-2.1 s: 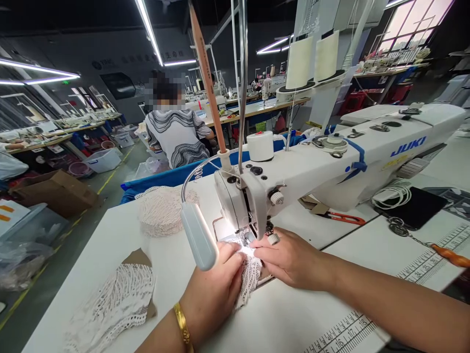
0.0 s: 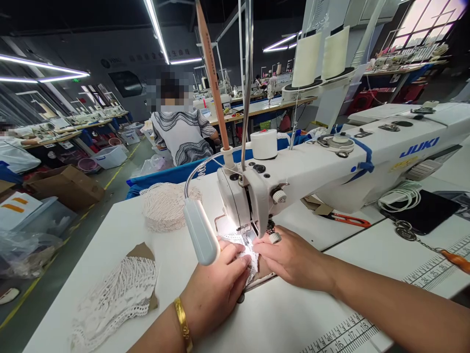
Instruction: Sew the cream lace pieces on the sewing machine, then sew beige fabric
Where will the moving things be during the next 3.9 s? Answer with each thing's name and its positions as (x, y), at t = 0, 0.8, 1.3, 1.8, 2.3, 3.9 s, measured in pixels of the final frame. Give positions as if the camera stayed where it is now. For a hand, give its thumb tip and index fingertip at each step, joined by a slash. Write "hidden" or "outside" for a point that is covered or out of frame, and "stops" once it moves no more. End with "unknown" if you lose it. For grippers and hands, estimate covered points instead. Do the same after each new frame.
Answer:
cream lace piece: (248, 254) (242, 244) (240, 240) (245, 243) (239, 238) (234, 233)
left hand: (244, 265)/(252, 266) (243, 269)/(256, 272) (238, 245)/(237, 256) (240, 247)/(246, 253) (240, 253)/(247, 261) (240, 249)/(247, 251)
right hand: (270, 252)/(262, 262) (272, 254)/(264, 265) (264, 247)/(251, 252) (262, 244)/(257, 253) (257, 247)/(265, 261) (259, 244)/(253, 245)

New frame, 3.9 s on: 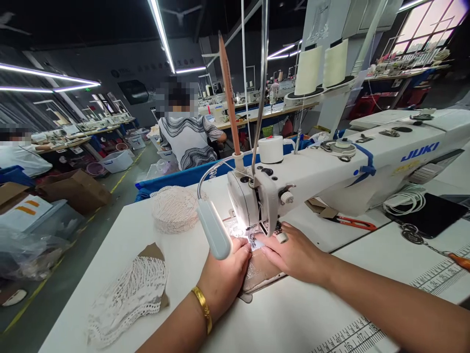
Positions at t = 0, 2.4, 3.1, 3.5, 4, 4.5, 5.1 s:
cream lace piece: (131, 295) (131, 322) (298, 341) (275, 315) (280, 314) (282, 313) (269, 307)
left hand: (248, 249)/(254, 252) (155, 299)/(155, 300) (282, 333)/(272, 270) (264, 271)/(257, 282) (265, 272)/(264, 282) (266, 276)/(268, 286) (252, 261)/(257, 266)
right hand: (266, 244)/(260, 245) (268, 257)/(258, 255) (281, 326)/(277, 315) (267, 275)/(275, 276) (266, 275)/(268, 272) (273, 273)/(277, 278) (263, 251)/(261, 257)

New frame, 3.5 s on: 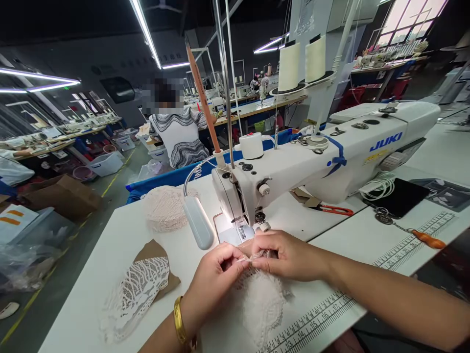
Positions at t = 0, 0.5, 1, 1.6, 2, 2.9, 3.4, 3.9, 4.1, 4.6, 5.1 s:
cream lace piece: (260, 297) (264, 297) (264, 294) (257, 292) (259, 289) (255, 276) (251, 264) (240, 246) (239, 244) (239, 245) (240, 249)
left hand: (251, 260)/(245, 270) (251, 261)/(251, 270) (251, 264)/(253, 273) (241, 252)/(246, 256) (243, 258)/(252, 258) (243, 255)/(250, 245) (253, 288)/(251, 263) (236, 255)/(242, 247) (236, 249)/(239, 258) (236, 245)/(240, 255) (245, 254)/(244, 263)
right hand: (253, 263)/(261, 264) (252, 263)/(254, 261) (257, 261)/(261, 265) (251, 243)/(250, 248) (257, 245)/(251, 251) (260, 238)/(250, 242) (261, 271)/(256, 255) (251, 237)/(250, 246) stops

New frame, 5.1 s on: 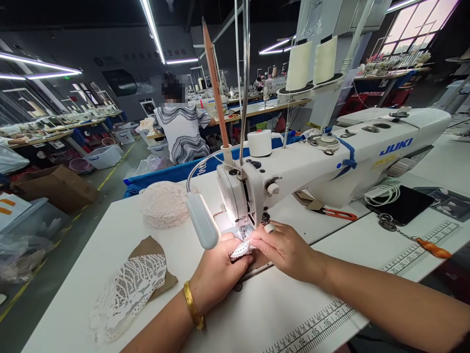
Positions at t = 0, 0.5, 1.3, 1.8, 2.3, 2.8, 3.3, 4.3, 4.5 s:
cream lace piece: (242, 249) (247, 251) (244, 244) (244, 246) (247, 284) (234, 275) (235, 272) stops
left hand: (246, 255)/(245, 264) (251, 260)/(247, 277) (249, 260)/(256, 266) (236, 261)/(252, 259) (263, 284)/(261, 271) (242, 257)/(242, 246) (244, 253)/(243, 243) (238, 257)/(234, 251) (238, 254)/(233, 249)
right hand: (255, 237)/(253, 248) (258, 251)/(260, 261) (256, 254)/(265, 262) (256, 255)/(263, 262) (250, 245)/(256, 256) (255, 257)/(252, 262) (250, 264)/(254, 272) (261, 244)/(265, 255) (257, 249)/(261, 258)

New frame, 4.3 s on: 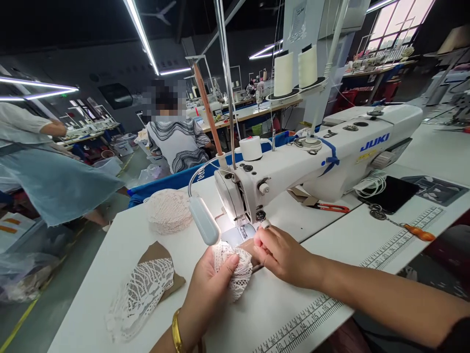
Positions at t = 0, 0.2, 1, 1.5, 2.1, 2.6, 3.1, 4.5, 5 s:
cream lace piece: (235, 268) (234, 266) (238, 262) (241, 264) (236, 264) (235, 261) (235, 263) (268, 284) (265, 289)
left hand: (239, 253)/(236, 249) (239, 250)/(235, 247) (246, 252)/(242, 243) (249, 253)/(247, 246) (242, 251)/(238, 243) (247, 250)/(245, 237) (246, 246)/(246, 230) (258, 297)/(266, 291) (251, 256)/(245, 263)
right hand: (260, 240)/(265, 249) (256, 245)/(261, 253) (251, 250)/(255, 254) (255, 256)/(260, 266) (248, 265)/(252, 257) (250, 263)/(257, 262) (250, 256)/(257, 261) (262, 248)/(259, 258) (257, 263)/(252, 248)

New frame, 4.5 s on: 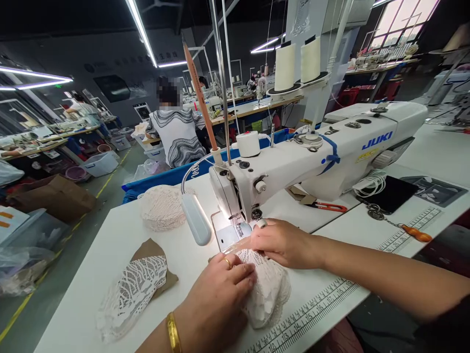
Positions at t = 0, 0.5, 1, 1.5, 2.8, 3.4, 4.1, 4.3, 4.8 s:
left hand: (252, 297)/(261, 291) (246, 256)/(240, 263) (250, 251)/(248, 259) (249, 248)/(246, 264) (246, 254)/(249, 264) (241, 260)/(245, 267) (241, 264)/(249, 266) (245, 255)/(245, 268) (239, 251)/(246, 258)
right hand: (258, 248)/(254, 258) (252, 263)/(248, 248) (254, 249)/(255, 250) (259, 243)/(266, 249) (254, 259)/(252, 251) (260, 254)/(261, 262) (262, 265)/(257, 268) (254, 254)/(256, 256) (252, 238)/(247, 242)

